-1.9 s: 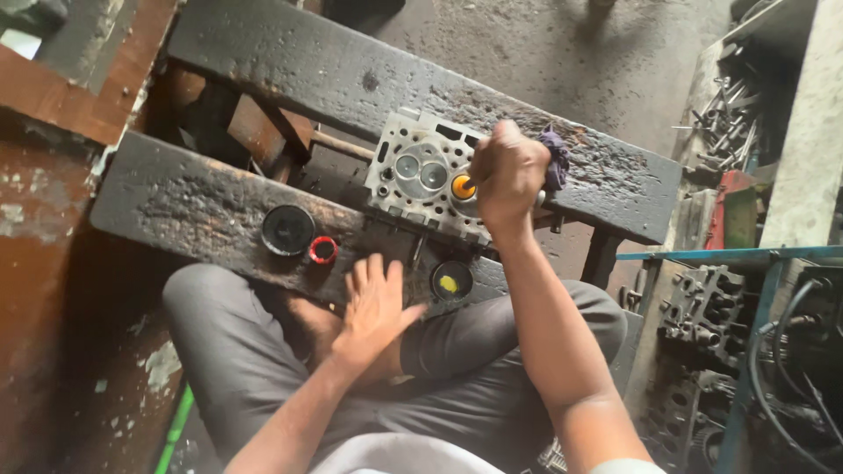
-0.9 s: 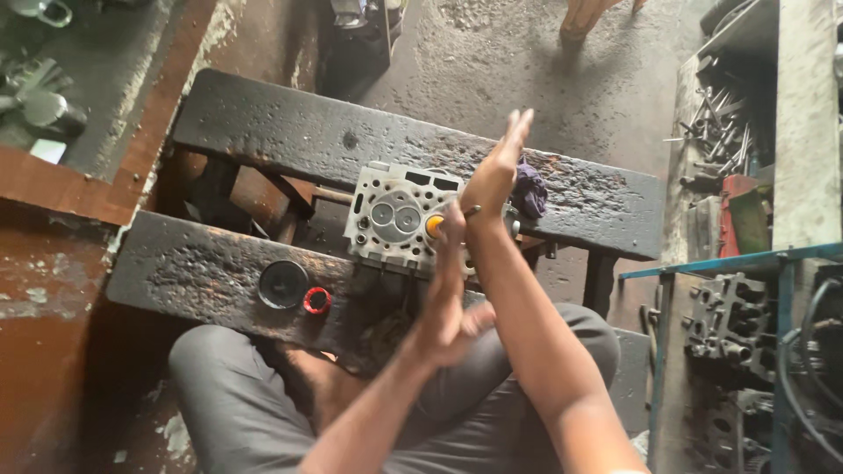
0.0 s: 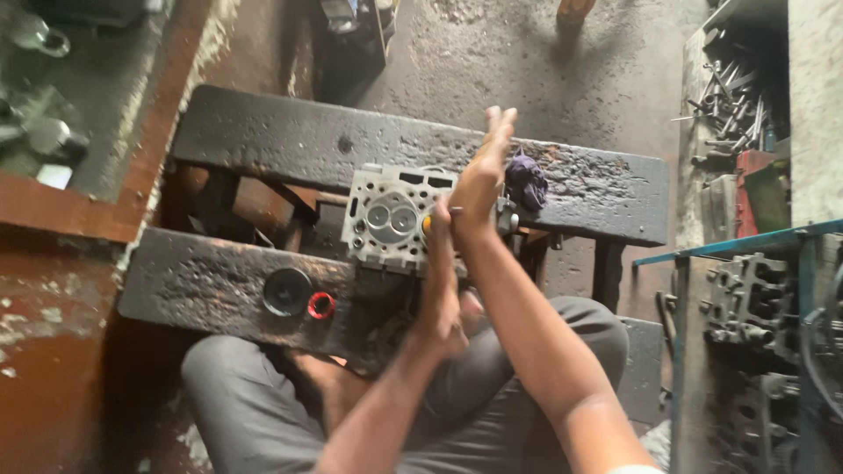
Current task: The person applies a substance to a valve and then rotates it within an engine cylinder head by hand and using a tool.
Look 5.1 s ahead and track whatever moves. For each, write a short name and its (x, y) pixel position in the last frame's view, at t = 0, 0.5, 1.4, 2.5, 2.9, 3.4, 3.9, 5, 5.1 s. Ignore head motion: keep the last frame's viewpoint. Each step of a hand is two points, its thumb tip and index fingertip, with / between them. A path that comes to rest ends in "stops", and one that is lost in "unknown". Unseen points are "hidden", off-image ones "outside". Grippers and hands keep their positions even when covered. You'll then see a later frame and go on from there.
valve lapping stick with orange suction cup: (444, 216) (433, 208) (431, 207) (428, 210) (437, 211) (446, 219) (436, 219) (444, 220) (446, 213)
left hand: (459, 288)/(429, 188) (409, 250)/(425, 153) (384, 163)/(421, 95) (401, 223)/(411, 156) (444, 341)/(425, 312) (440, 350)/(428, 326) (435, 343)/(432, 319) (428, 322)/(418, 326) (425, 317)/(418, 324)
right hand: (501, 138)/(510, 110) (465, 172)/(477, 136) (463, 181)/(473, 145) (464, 173)/(479, 143) (435, 195)/(429, 166) (466, 203)/(454, 203) (445, 198)/(437, 204) (473, 210)/(462, 218) (455, 201)/(449, 196)

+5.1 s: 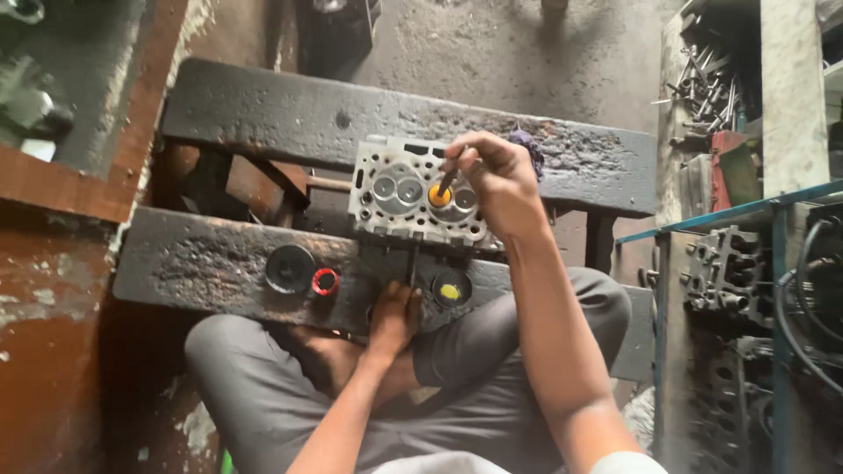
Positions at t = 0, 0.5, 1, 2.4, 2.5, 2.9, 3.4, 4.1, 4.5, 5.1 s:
valve lapping stick with orange suction cup: (449, 178) (450, 181) (448, 180) (439, 201) (458, 201) (454, 197) (461, 197) (426, 196) (426, 199) (436, 187)
left hand: (419, 293)/(412, 300) (420, 296)/(409, 290) (421, 297)/(409, 297) (409, 167)/(434, 118) (462, 237)/(443, 163) (450, 267)/(438, 168) (494, 245)/(451, 170) (396, 130)/(422, 84) (382, 100)/(411, 54) (421, 325)/(408, 297)
right hand: (458, 165)/(452, 160) (438, 162)/(431, 159) (439, 147)/(438, 164) (471, 154)/(479, 134) (504, 114)/(508, 96) (496, 126)/(504, 106) (517, 115)/(524, 91) (457, 164)/(453, 134) (452, 177)/(455, 146) (439, 158)/(452, 199)

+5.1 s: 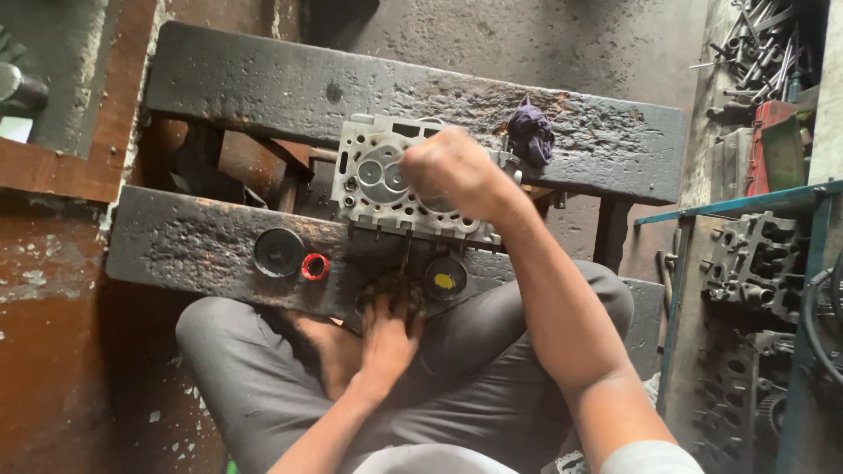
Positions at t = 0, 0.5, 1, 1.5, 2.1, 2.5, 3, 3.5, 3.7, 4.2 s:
left hand: (421, 313)/(408, 284) (440, 301)/(438, 273) (440, 310)/(452, 281) (442, 311)/(457, 282) (441, 313)/(455, 283) (440, 309)/(454, 279) (389, 257)/(398, 213) (400, 218)/(407, 173) stops
right hand: (426, 146)/(444, 189) (460, 117)/(462, 165) (442, 133)/(447, 174) (436, 137)/(452, 179) (429, 139)/(449, 180) (422, 140)/(442, 180) (426, 171)/(411, 127) (418, 168)/(417, 125) (422, 162)/(423, 129) (425, 164)/(428, 140)

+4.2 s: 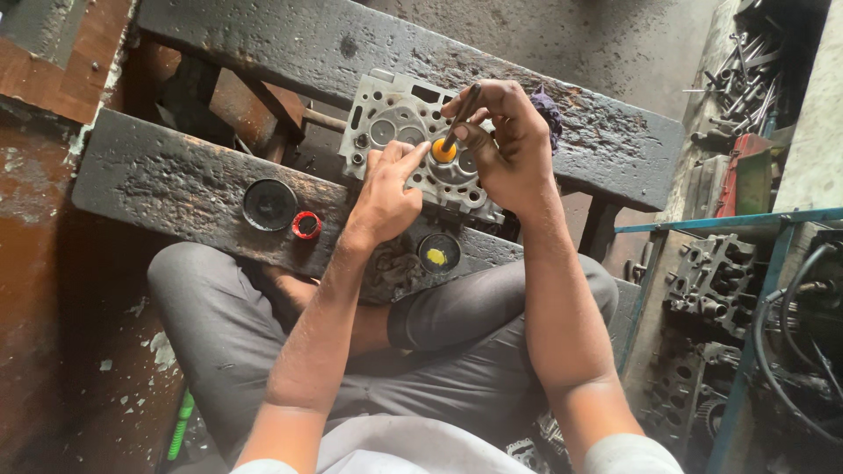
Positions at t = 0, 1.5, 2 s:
right hand: (455, 126)/(466, 101) (466, 138)/(452, 105) (474, 137)/(457, 109)

